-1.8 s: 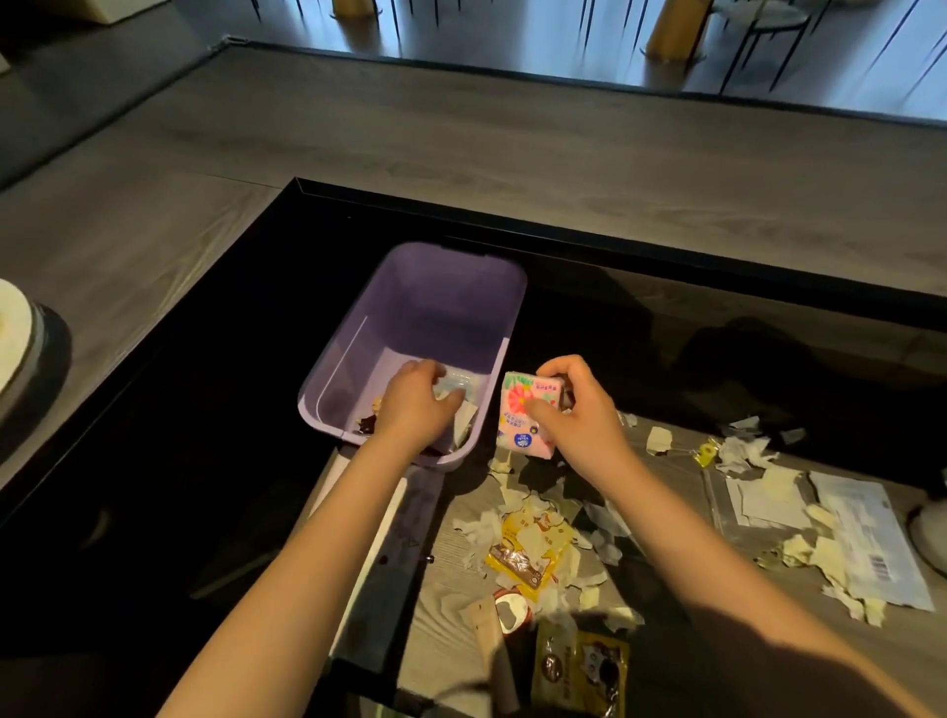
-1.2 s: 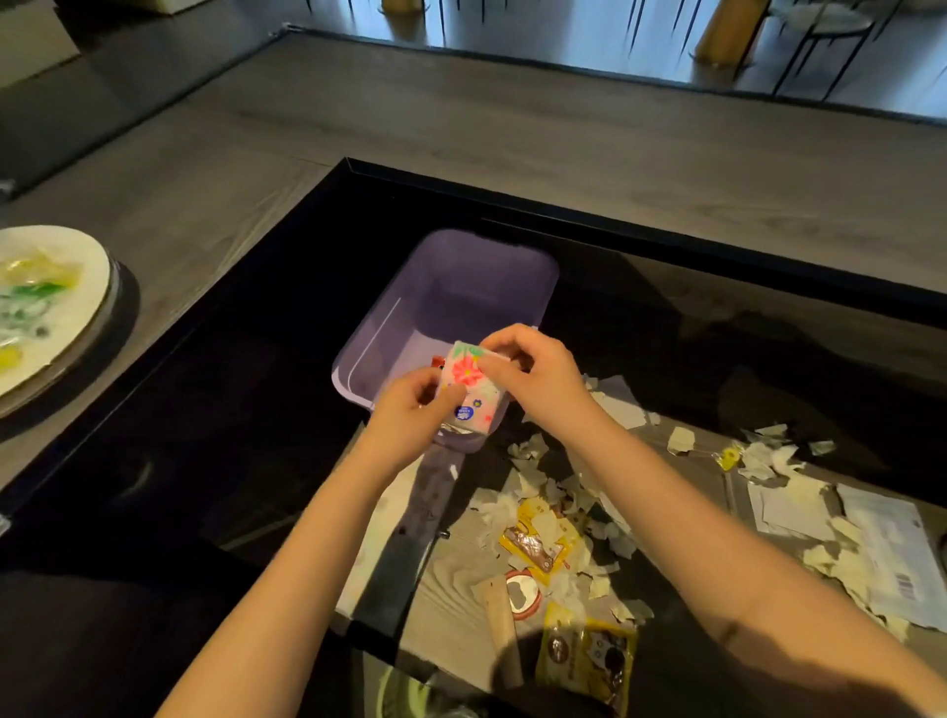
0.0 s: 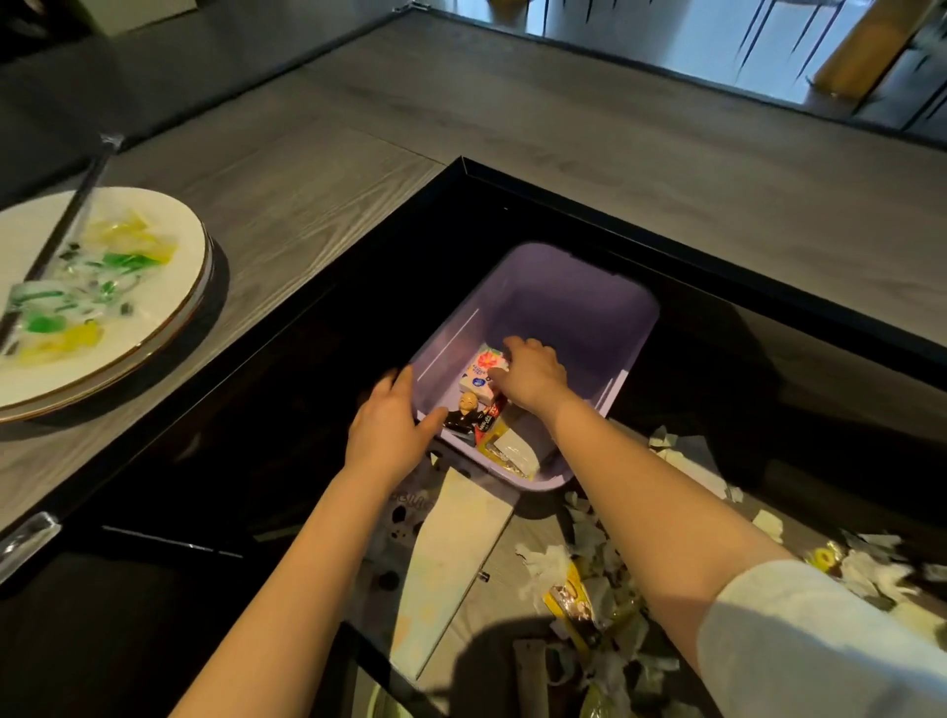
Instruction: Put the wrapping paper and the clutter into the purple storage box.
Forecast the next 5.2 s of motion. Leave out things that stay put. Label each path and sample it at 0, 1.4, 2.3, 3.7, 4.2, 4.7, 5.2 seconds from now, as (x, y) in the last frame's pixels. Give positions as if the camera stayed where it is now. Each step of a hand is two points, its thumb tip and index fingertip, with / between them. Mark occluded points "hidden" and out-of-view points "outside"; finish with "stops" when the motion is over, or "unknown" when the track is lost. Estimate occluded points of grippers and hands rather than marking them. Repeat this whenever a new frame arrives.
yellow snack packet: (577, 604) (595, 584) (604, 556) (536, 429) (578, 442) hidden hidden
yellow snack packet: (610, 693) outside (669, 655) (652, 495) (659, 489) (562, 386) (531, 432)
left hand: (444, 403)/(404, 358) (608, 621)/(556, 563) (597, 586)/(588, 557) (529, 445)/(517, 436) (592, 400)/(570, 397) (540, 381)/(545, 398) (518, 436)/(500, 429)
right hand: (493, 368)/(506, 340) outside/(640, 717) (677, 672)/(697, 656) (651, 481)/(661, 472) (672, 475)/(729, 427) (599, 400)/(592, 395) (582, 417)/(597, 380)

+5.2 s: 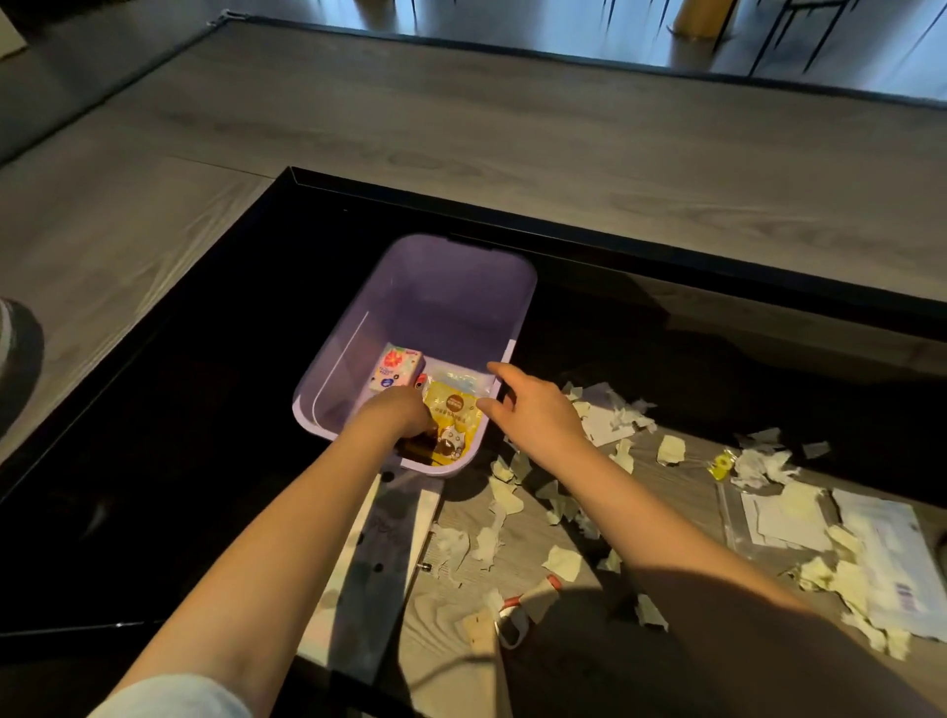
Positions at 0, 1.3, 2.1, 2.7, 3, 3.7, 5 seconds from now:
flat wooden comb: (487, 657) (489, 652) (432, 513) (372, 401) (387, 411) (402, 419) (417, 423)
red and white watch: (512, 622) (513, 619) (539, 496) (430, 391) (431, 413) (455, 423) (455, 423)
clear bag of white cards: (778, 523) (778, 523) (778, 523) (778, 523) (778, 523) (778, 523) (758, 526)
left hand: (434, 427)/(418, 424) (513, 644)/(459, 620) (441, 504)/(436, 510) (376, 391)/(380, 391) (389, 408)/(390, 402) (403, 400)/(382, 400) (684, 575)/(650, 528)
right hand: (477, 395)/(488, 356) (520, 635)/(520, 577) (531, 490)/(526, 494) (429, 387)/(424, 365) (435, 406)/(437, 384) (438, 385)/(437, 359) (778, 555)/(750, 493)

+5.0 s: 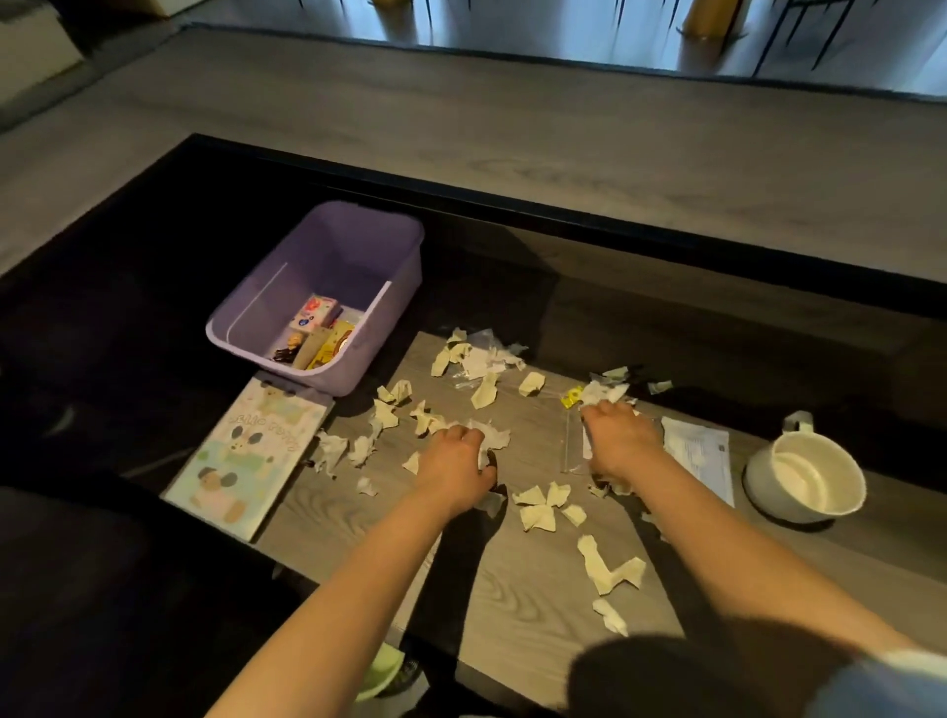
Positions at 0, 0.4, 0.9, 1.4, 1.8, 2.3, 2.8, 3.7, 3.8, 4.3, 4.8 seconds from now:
clear bag of white cards: (586, 440) (595, 451) (565, 443) (482, 433) (478, 430) (462, 447) (372, 384) (290, 341) stops
small yellow wrapped candy: (573, 397) (573, 397) (573, 397) (573, 397) (559, 407) (525, 429) (452, 372) (333, 290) (329, 289) hidden hidden
left hand: (493, 462)/(481, 431) (519, 466)/(503, 434) (564, 469)/(528, 417) (486, 449)/(475, 438) (482, 442)/(468, 429) (465, 459)/(452, 443) (374, 393)/(372, 375) (283, 345)/(282, 350) (291, 337)/(284, 339) (269, 337)/(264, 336) (266, 343)/(268, 344)
right hand: (594, 461)/(584, 414) (585, 470)/(586, 422) (570, 415)/(570, 405) (577, 380)/(571, 369) (580, 415)/(562, 390) (530, 427)/(525, 431) (456, 382)/(449, 388) (333, 295)/(335, 290) (330, 294)/(330, 290) (319, 346)/(325, 334) (310, 355)/(317, 356)

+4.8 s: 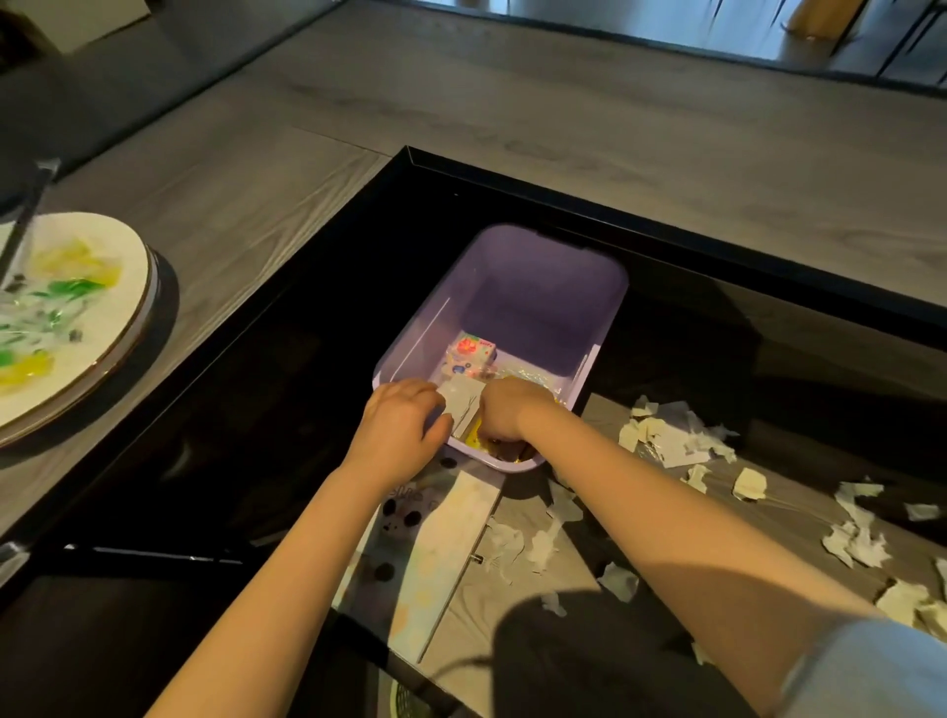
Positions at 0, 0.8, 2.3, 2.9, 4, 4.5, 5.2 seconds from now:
white and blue wet wipes pack: outside outside outside (736, 593) (619, 524) (615, 516) (591, 434)
clear bag of white cards: (675, 435) (675, 435) (675, 435) (675, 435) (661, 431) (687, 458) (709, 419)
left hand: (449, 412)/(441, 408) (658, 451)/(649, 410) (893, 653)/(839, 583) (745, 563)/(731, 553) (629, 547)/(603, 524) (620, 554)/(597, 507) (627, 400)/(585, 371)
right hand: (487, 424)/(490, 422) (737, 487)/(735, 463) outside (776, 568)/(750, 526) (661, 468)/(696, 444) (696, 472)/(711, 452) (715, 435)/(715, 404)

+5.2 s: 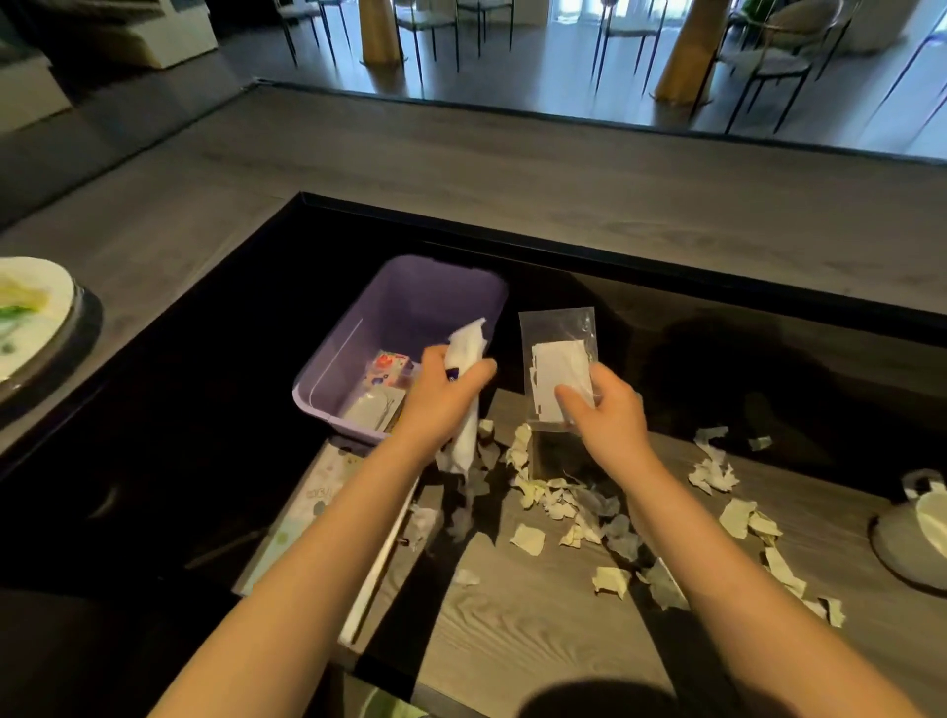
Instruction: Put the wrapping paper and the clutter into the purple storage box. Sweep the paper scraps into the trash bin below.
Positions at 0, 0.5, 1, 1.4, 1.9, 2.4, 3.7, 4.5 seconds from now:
white and blue wet wipes pack: (463, 392) (428, 364) (420, 401) stops
clear bag of white cards: (561, 375) (512, 356) (478, 351) (378, 342) (371, 396) stops
torn paper scraps: (584, 511) (584, 511) (584, 511) (584, 511) (584, 511) (584, 511) (610, 506) (612, 532)
left hand: (487, 362)/(460, 349) (452, 379)/(409, 342) (421, 343)/(417, 348) (352, 329)/(353, 337) (370, 379)/(357, 375) (387, 400)/(372, 388) (505, 565)/(480, 511) (592, 518)/(575, 483)
right hand: (561, 383)/(562, 362) (516, 365)/(514, 348) (482, 362)/(481, 342) (418, 373)/(421, 362) (427, 422)/(431, 419) (490, 414)/(481, 397) (531, 505)/(514, 467) (651, 490)/(637, 459)

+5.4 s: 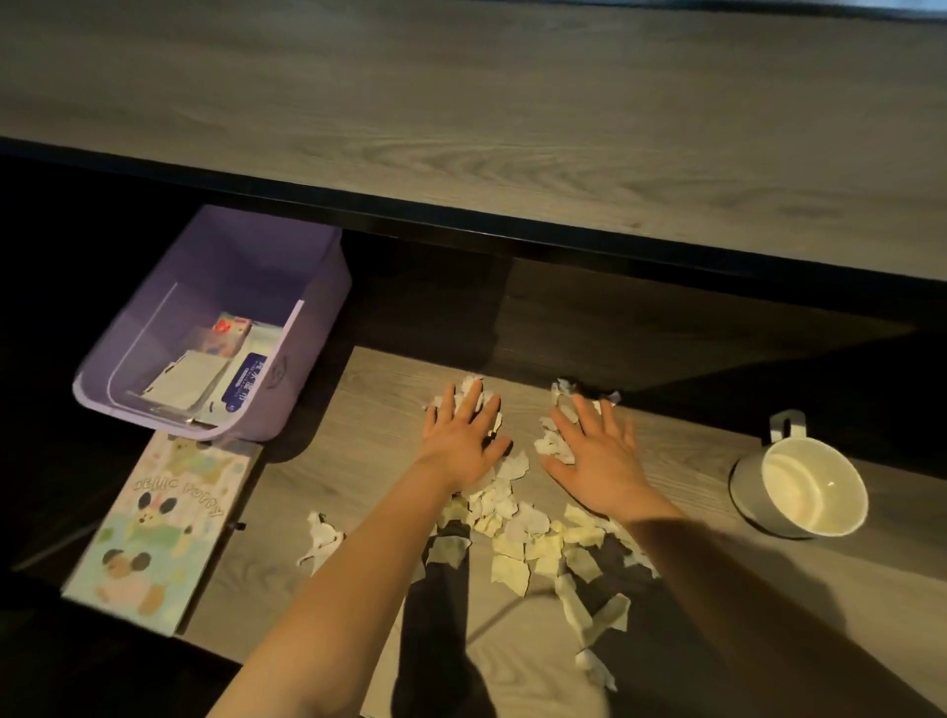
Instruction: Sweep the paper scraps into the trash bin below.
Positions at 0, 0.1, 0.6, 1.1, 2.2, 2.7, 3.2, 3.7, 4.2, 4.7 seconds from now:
torn paper scraps: (525, 511) (522, 516) (520, 539) (527, 569) (426, 677) outside outside outside outside outside
left hand: (509, 433)/(495, 392) (502, 446)/(490, 405) (473, 493)/(474, 444) (487, 597)/(465, 534) (403, 669)/(350, 607) (428, 639)/(375, 558) (418, 643)/(381, 585) (450, 636)/(403, 583) (425, 628)/(411, 643) (408, 622)/(403, 623)
right hand: (539, 450)/(552, 398) (530, 464)/(540, 415) (558, 477)/(568, 428) (557, 585)/(599, 523) (485, 625)/(516, 559) (456, 629)/(457, 567) (513, 608)/(522, 561) (490, 621)/(506, 597) (496, 615)/(513, 615) (479, 642)/(498, 632)

